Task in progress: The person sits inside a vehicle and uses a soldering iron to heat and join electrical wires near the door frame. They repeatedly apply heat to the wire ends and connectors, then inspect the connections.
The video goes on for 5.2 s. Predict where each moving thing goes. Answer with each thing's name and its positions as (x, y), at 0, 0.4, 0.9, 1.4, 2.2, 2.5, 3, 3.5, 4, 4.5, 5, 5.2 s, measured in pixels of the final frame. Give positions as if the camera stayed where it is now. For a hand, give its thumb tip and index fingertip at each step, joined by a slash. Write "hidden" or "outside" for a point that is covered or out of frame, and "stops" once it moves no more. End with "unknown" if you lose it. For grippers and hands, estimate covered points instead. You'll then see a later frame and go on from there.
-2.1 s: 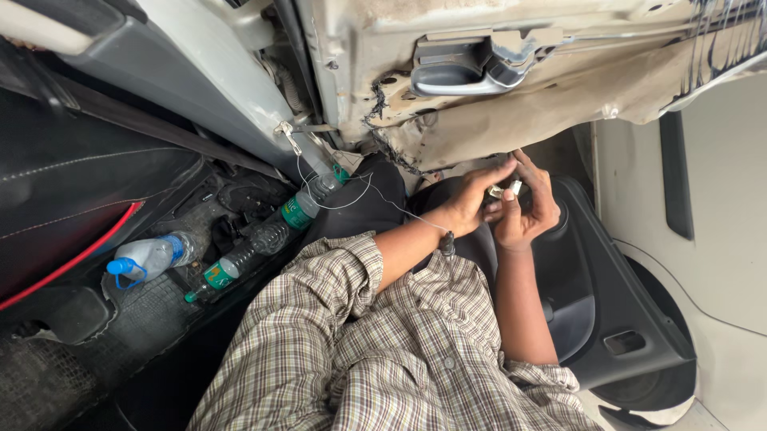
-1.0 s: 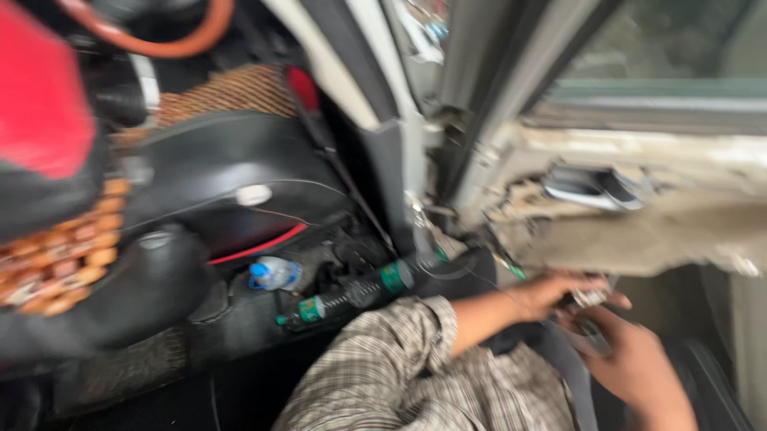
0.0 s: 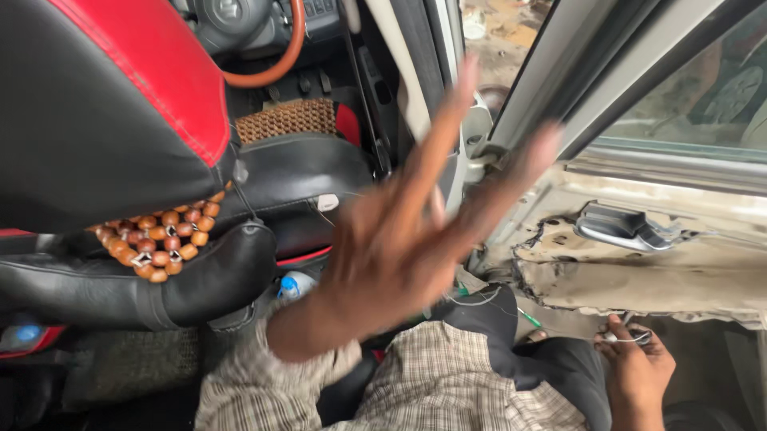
pen-shaped test light probe with thin lead: (636, 336) (642, 326) (631, 342) (628, 335) (635, 334) (646, 348) (682, 358) (723, 411) (703, 381) (693, 365) (704, 369) (706, 368)
white wire connector on black cable: hidden hidden hidden hidden hidden hidden (645, 338) (637, 360) (633, 320) (632, 320) (641, 323) (642, 324)
left hand: (423, 181)/(511, 171) (344, 152)/(367, 133) (399, 235)/(406, 224) (434, 130)/(513, 71) (322, 406)/(322, 401) (349, 378)/(344, 346) (634, 317)/(614, 314) (641, 334)/(640, 345) (631, 301)/(639, 315) (635, 299)/(628, 318) (645, 303)/(639, 313) (648, 306)/(640, 312)
right hand: (617, 323)/(619, 330) (625, 315)/(631, 324) (613, 326)/(621, 332) (611, 317)/(621, 322) (603, 304)/(611, 312) (610, 309)/(615, 318) (670, 334)/(656, 337) (717, 401)/(707, 368) (668, 356)/(676, 356) (657, 340)/(669, 345) (666, 342)/(675, 352) (668, 340)/(674, 349)

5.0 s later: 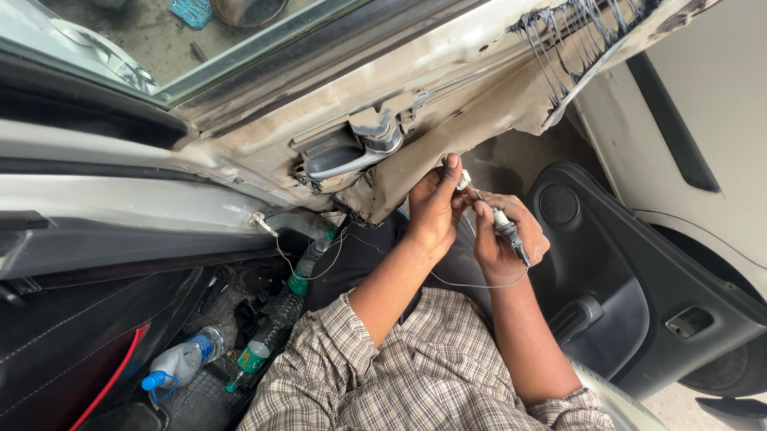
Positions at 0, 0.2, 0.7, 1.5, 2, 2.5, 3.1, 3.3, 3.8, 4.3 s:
left hand: (452, 160)/(458, 169) (455, 161)/(457, 167) (468, 173)/(464, 182) stops

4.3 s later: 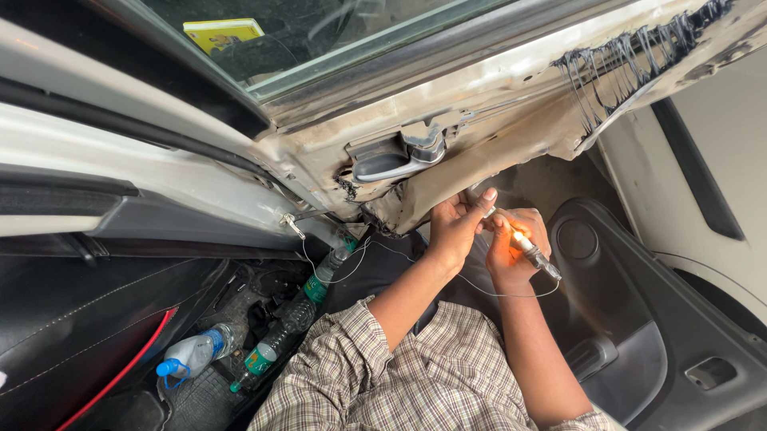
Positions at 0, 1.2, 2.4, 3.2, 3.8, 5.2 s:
pen-shaped test light probe with thin lead: (527, 248) (529, 225) (519, 249) (515, 252) stops

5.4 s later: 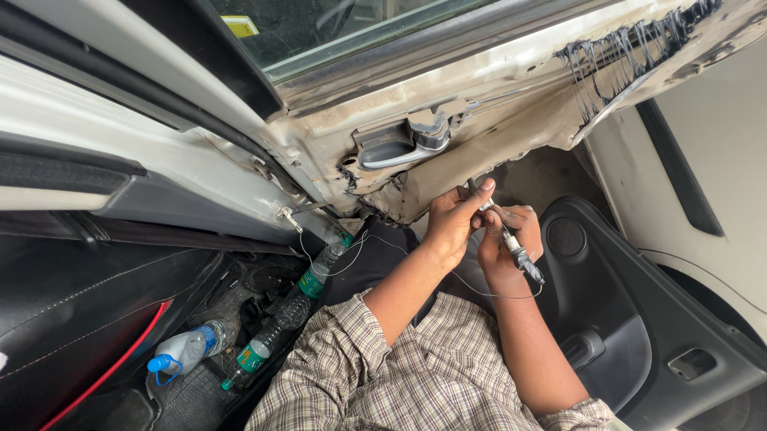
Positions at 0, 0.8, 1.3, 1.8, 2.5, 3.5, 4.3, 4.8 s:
pen-shaped test light probe with thin lead: (513, 244) (511, 244) (510, 245) (508, 246) (512, 244) (504, 248) stops

